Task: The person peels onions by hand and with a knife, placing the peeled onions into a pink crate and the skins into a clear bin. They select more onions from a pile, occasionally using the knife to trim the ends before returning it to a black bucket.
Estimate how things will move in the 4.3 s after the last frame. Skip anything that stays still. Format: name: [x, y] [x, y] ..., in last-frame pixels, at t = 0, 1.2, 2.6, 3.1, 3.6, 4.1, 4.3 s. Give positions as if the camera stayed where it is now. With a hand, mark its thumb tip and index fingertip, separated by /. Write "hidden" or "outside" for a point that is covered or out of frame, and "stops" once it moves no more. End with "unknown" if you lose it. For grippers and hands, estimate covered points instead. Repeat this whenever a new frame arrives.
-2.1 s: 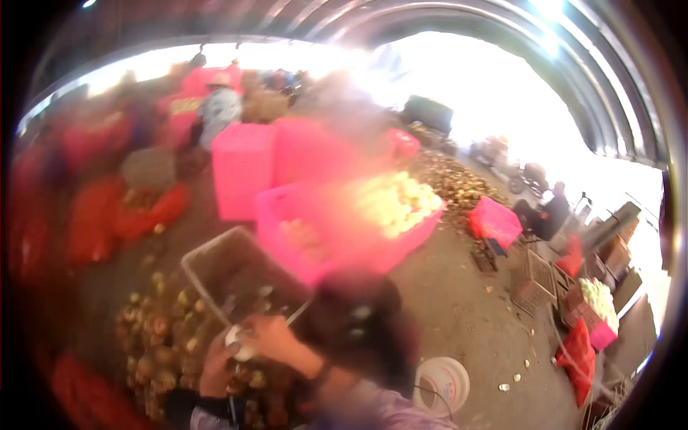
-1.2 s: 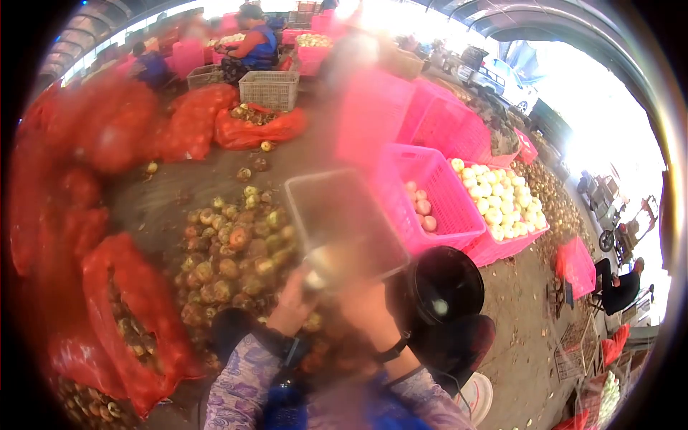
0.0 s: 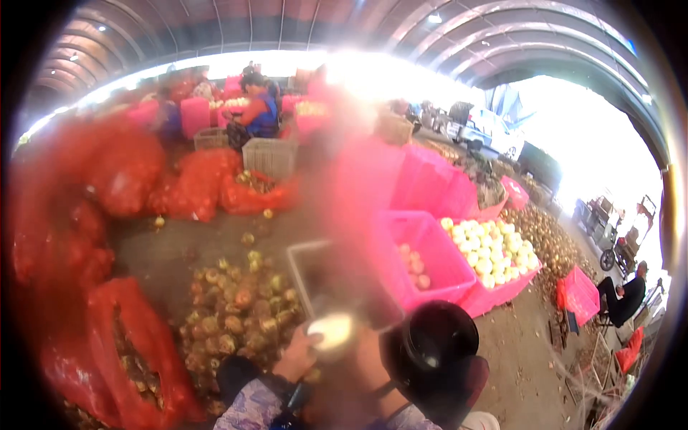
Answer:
peeled white onion: [330, 331] [321, 331] [314, 319] [320, 323] [324, 333] [310, 318] [315, 314]
left hand: [323, 335]/[326, 317] [315, 333]/[325, 313] [306, 317]/[315, 310] [305, 320]/[317, 312] [315, 321]/[326, 318] [289, 306]/[309, 301] [293, 302]/[314, 298]
right hand: [353, 327]/[347, 319] [358, 301]/[351, 308] [337, 323]/[333, 311] [349, 318]/[339, 317] [346, 314]/[344, 314] [361, 279]/[364, 278] [362, 299]/[364, 287]

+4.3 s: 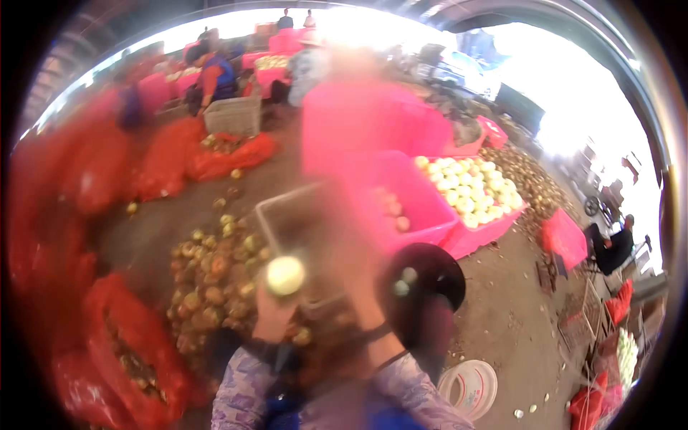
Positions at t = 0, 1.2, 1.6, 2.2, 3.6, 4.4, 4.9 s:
peeled white onion: [285, 275] [400, 202] hidden hidden hidden hidden hidden
curved metal knife: hidden [405, 243] [326, 221] [269, 243] [283, 246] [292, 256] [296, 254]
left hand: [261, 265]/[283, 257] [287, 335]/[286, 333] [336, 290]/[332, 283] [280, 276]/[282, 276] [293, 278]/[292, 279] [300, 281]/[298, 285] [305, 280]/[303, 280]
right hand: [332, 252]/[334, 238] [387, 268]/[383, 254] [335, 269]/[339, 231] [407, 295]/[406, 294] [408, 292]/[407, 287] [414, 305]/[413, 299] [420, 311]/[417, 303]

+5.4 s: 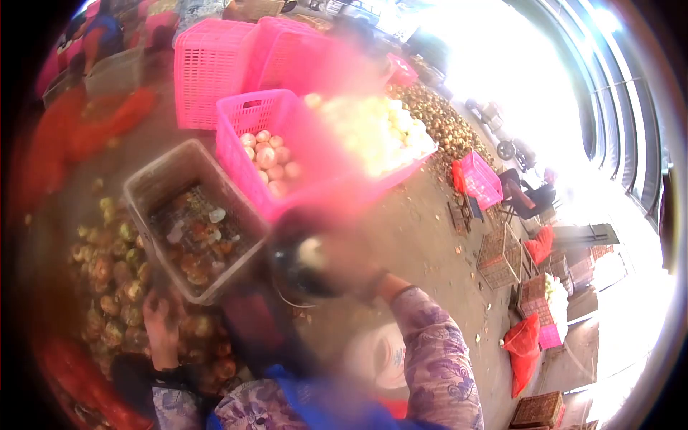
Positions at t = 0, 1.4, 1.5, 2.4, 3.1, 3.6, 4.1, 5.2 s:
curved metal knife: [153, 261] [141, 259] [138, 256] [143, 261] [129, 263] [128, 266] [122, 260] [122, 264]
left hand: [161, 293]/[163, 283] [156, 309]/[158, 296] [155, 309]/[159, 296] [157, 310]/[158, 295] [149, 316]/[154, 301] [149, 322]/[154, 305] [142, 314]/[149, 302] [143, 320]/[150, 306]
right hand: [316, 252]/[312, 245] [330, 251]/[328, 246] [327, 233]/[326, 228] [364, 265]/[379, 228] [303, 310]/[306, 273] [285, 270]/[287, 245] [362, 315]/[377, 272] [247, 276]/[252, 258]

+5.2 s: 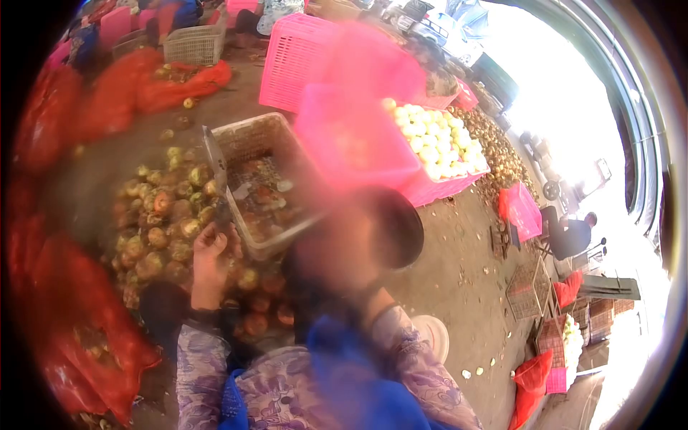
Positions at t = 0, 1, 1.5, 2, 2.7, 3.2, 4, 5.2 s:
curved metal knife: [218, 175] [212, 174] [208, 172] [179, 197] [180, 200] [181, 196] [196, 184] [409, 167]
left hand: [221, 229]/[229, 222] [218, 227]/[227, 219] [217, 228]/[225, 221] [190, 226]/[193, 214] [191, 227]/[198, 217] [189, 224]/[196, 216] [211, 222]/[215, 222] [234, 245]/[238, 234]
right hand: [325, 221]/[330, 210] [328, 210]/[337, 198] [329, 193]/[338, 165] [258, 260]/[247, 233] [322, 185]/[323, 170] [307, 184]/[303, 174] [319, 197]/[317, 188] [336, 183]/[342, 168]

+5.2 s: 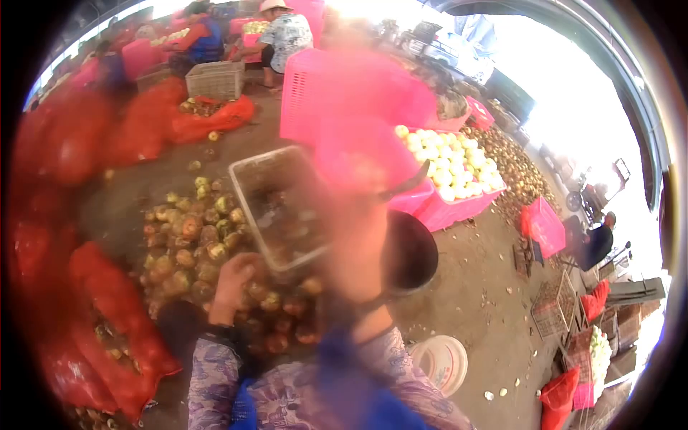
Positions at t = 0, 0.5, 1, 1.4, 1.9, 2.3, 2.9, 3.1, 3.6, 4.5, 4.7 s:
curved metal knife: [405, 186] [358, 186] [314, 186] [405, 179] [365, 178] [387, 165] [312, 198] [319, 188] [296, 218] hidden hidden
left hand: [253, 262]/[257, 254] [362, 299]/[365, 290] [346, 318]/[349, 300] [319, 287]/[316, 273] [322, 322]/[332, 320] [315, 302]/[325, 293] [228, 256]/[227, 247] [227, 256]/[227, 248] [239, 269]/[232, 259] [227, 272]/[226, 268] [226, 270]/[223, 267]
right hand: [339, 205]/[345, 192] [337, 190]/[362, 172] [313, 198]/[332, 183] [344, 206]/[340, 197] [340, 214]/[332, 211] [355, 207]/[354, 196] [326, 218]/[332, 205] [331, 210]/[336, 199] [311, 225]/[314, 211] [301, 229]/[302, 216] [299, 230]/[304, 218]

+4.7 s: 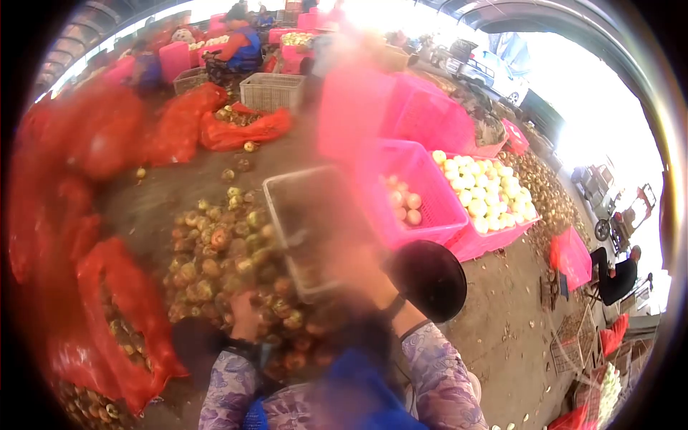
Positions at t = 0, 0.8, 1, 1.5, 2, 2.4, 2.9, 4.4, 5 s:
left hand: [252, 287]/[249, 283] [258, 286]/[263, 284] [257, 292]/[261, 290] [264, 294]/[266, 288] [254, 291]/[259, 288] [257, 287]/[262, 283] [259, 284]/[264, 281] [255, 291]/[257, 284] [223, 314]/[223, 305]
right hand: [331, 259]/[336, 247] [308, 268]/[306, 268] [325, 270]/[318, 274] [329, 306]/[317, 310] [347, 277]/[339, 278] [374, 234]/[373, 241] [363, 251]/[372, 242] [230, 333]/[235, 309] [162, 399]/[157, 383]

